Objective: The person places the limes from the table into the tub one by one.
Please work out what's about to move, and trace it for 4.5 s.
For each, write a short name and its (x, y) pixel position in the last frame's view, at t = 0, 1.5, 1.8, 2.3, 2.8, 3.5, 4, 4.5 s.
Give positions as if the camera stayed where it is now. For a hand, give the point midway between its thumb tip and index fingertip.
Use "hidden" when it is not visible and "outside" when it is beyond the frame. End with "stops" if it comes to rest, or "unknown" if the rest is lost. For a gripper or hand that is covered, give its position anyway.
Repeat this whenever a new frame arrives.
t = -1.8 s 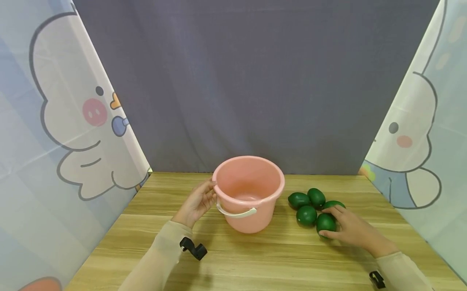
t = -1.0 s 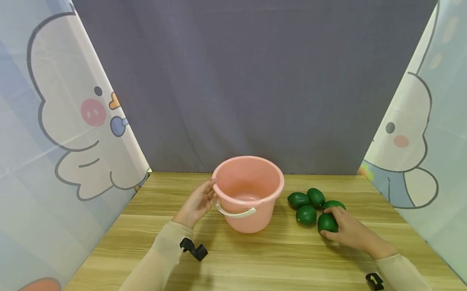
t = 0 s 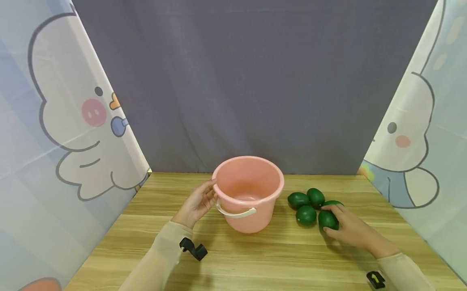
green lime: (328, 221) (323, 208) (320, 205) (318, 201) (315, 196) (312, 190) (309, 184) (307, 183)
right hand: (326, 222) (322, 209) (320, 207) (318, 203) (316, 198) (312, 192) (308, 186) (306, 184)

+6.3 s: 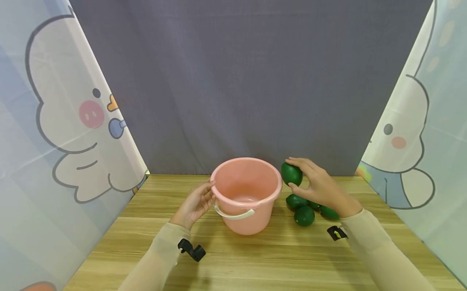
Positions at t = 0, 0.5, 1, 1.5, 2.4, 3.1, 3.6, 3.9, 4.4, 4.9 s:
green lime: (292, 174) (285, 172) (281, 171) (276, 171) (270, 174) (267, 182) (241, 200) stops
right hand: (290, 176) (284, 174) (279, 173) (273, 173) (266, 175) (267, 177) (270, 177) (274, 177) (278, 177) (284, 178)

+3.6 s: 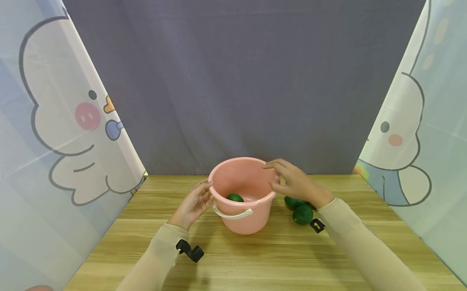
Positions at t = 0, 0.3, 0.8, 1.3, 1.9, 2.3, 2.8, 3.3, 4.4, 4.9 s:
right hand: (268, 177) (271, 177) (276, 177) (282, 177) (286, 183) (290, 187) (295, 194) (297, 198) (299, 211) (300, 218)

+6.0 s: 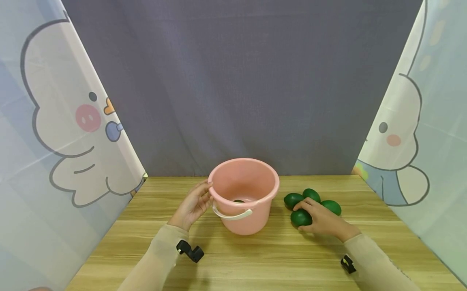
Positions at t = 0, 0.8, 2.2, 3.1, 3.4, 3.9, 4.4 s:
green lime: (301, 218) (301, 218) (302, 211) (303, 203) (304, 200) (303, 196) (303, 192)
right hand: (299, 224) (298, 223) (299, 215) (300, 205) (300, 202) (301, 198) (300, 194)

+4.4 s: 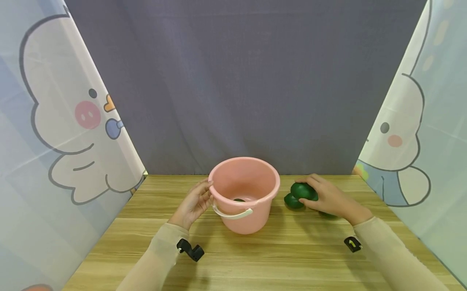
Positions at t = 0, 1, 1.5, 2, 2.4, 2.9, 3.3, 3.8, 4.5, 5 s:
green lime: (304, 192) (300, 183) (299, 178) (297, 175) (293, 172) (288, 171) (284, 170) (277, 170) (269, 169) (265, 170)
right hand: (300, 194) (298, 187) (296, 182) (294, 178) (290, 176) (285, 174) (281, 174) (273, 174) (265, 172) (261, 172)

